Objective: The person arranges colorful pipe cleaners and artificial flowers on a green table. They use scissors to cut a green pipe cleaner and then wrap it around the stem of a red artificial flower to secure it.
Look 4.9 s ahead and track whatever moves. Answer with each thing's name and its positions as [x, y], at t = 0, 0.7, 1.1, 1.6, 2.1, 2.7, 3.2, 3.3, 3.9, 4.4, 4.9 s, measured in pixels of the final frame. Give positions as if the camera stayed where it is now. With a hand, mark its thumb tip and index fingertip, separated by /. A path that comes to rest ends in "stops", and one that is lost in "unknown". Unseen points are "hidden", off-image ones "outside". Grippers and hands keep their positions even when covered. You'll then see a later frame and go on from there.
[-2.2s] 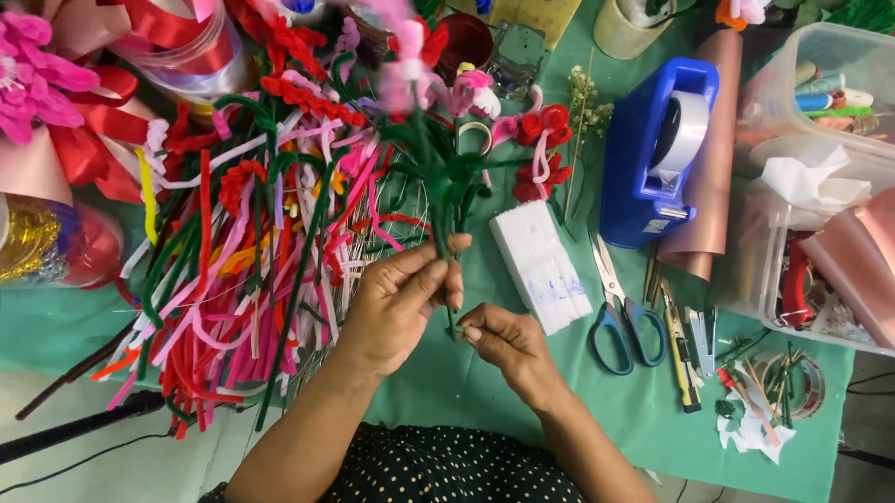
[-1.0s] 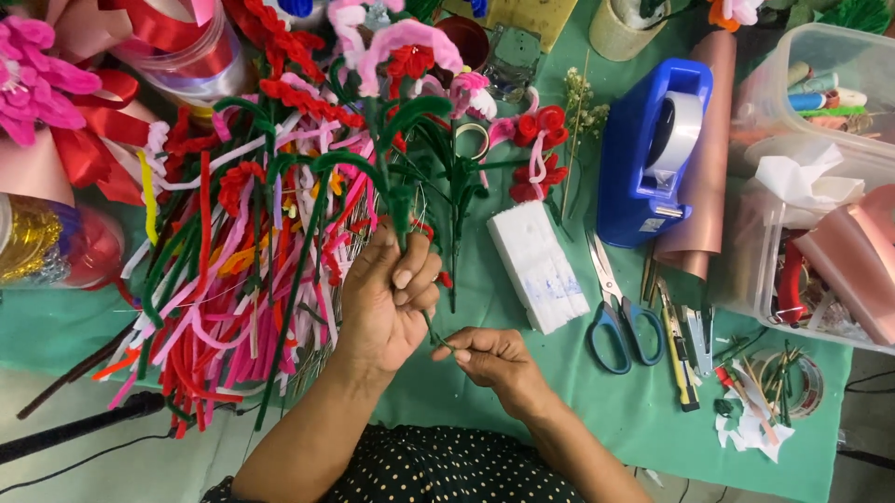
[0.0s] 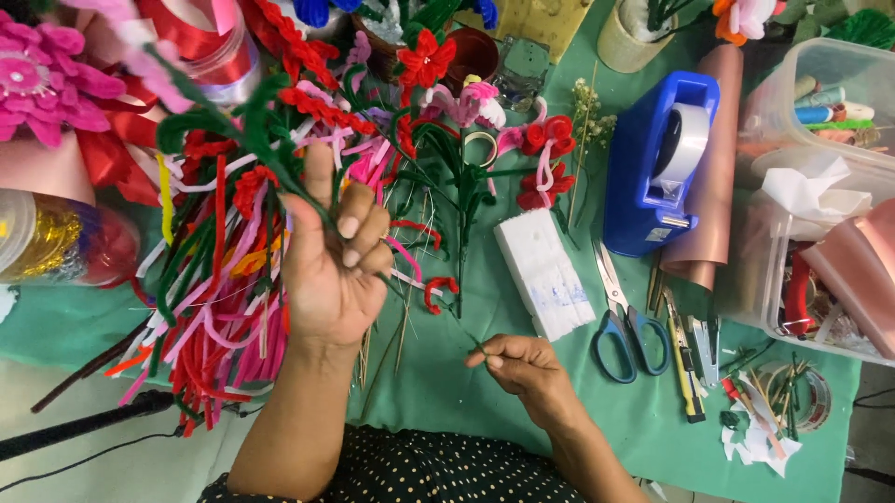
pink pipe cleaner flower stem: [238, 129] [358, 140] [372, 146] [366, 148] [384, 156] [497, 211] [508, 207] [511, 209] [472, 223] [438, 241] [420, 251]
green floral tape strip: [473, 341] [535, 307] [485, 317] [644, 229] [646, 269] hidden hidden hidden hidden hidden hidden
left hand: [290, 201]/[325, 149] [424, 266]/[439, 232] [437, 292]/[437, 281] [404, 275]/[422, 251] [402, 254]/[447, 249] [468, 321]/[506, 349] [462, 324]/[492, 314] [457, 325]/[492, 307] [396, 263]/[434, 251] [438, 269]/[433, 254] [405, 266]/[411, 221]
right hand: [490, 360]/[470, 359] [542, 327]/[516, 320] [507, 338]/[490, 333] [667, 256]/[650, 247] [638, 276]/[649, 242] [476, 291]/[451, 288] [460, 294]/[451, 288] [458, 291]/[453, 288] [453, 299]/[457, 303] [449, 315]/[456, 319] [444, 329]/[451, 336]

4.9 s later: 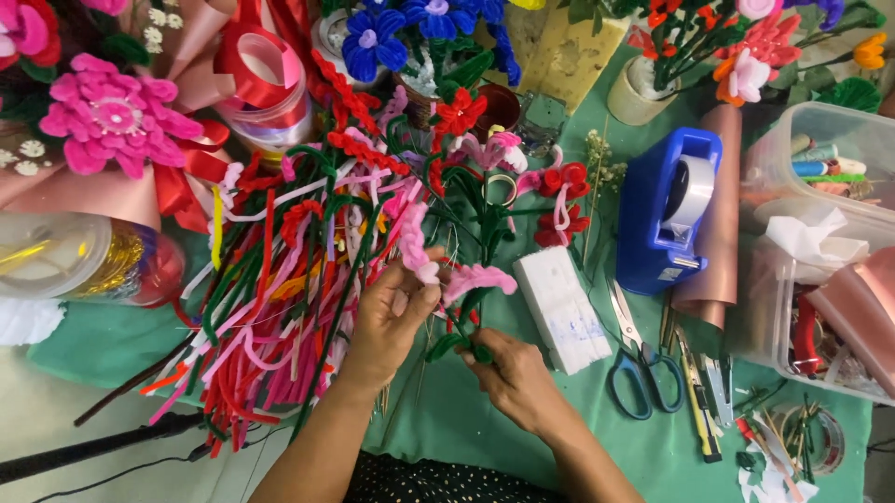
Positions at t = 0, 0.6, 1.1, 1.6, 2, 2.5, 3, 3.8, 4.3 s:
pink pipe cleaner flower stem: [447, 279] [474, 247] [442, 154] [409, 146] [430, 106] [613, 107] [631, 128] [483, 131] [537, 142]
red pipe cleaner flower stem: [357, 137] [357, 137] [357, 137] [357, 137] [392, 117] [580, 80] [595, 101] [444, 87] [520, 92]
curled red pipe cleaner flower stem: [301, 218] [301, 218] [301, 218] [301, 218] [301, 218] hidden hidden [406, 203] [480, 235]
pile of colorful pipe cleaners: [291, 307] [291, 307] [309, 292] [308, 290] [304, 288] [315, 282] [328, 279] [329, 302] [331, 288]
left hand: [436, 292]/[441, 252] [420, 290]/[412, 253] [310, 257]/[312, 216] [334, 282]/[304, 240] [260, 266]/[248, 257] [307, 181]/[302, 179] [344, 183]/[330, 189] [423, 141]/[405, 139] [328, 208]/[316, 205]
right hand: [466, 356]/[472, 363] [489, 327]/[489, 313] [459, 243]/[460, 217] [444, 217]/[452, 200] [460, 194]/[464, 172] [515, 180]/[521, 161] [521, 193]/[535, 183] [418, 211]/[411, 192] [469, 233]/[458, 226]

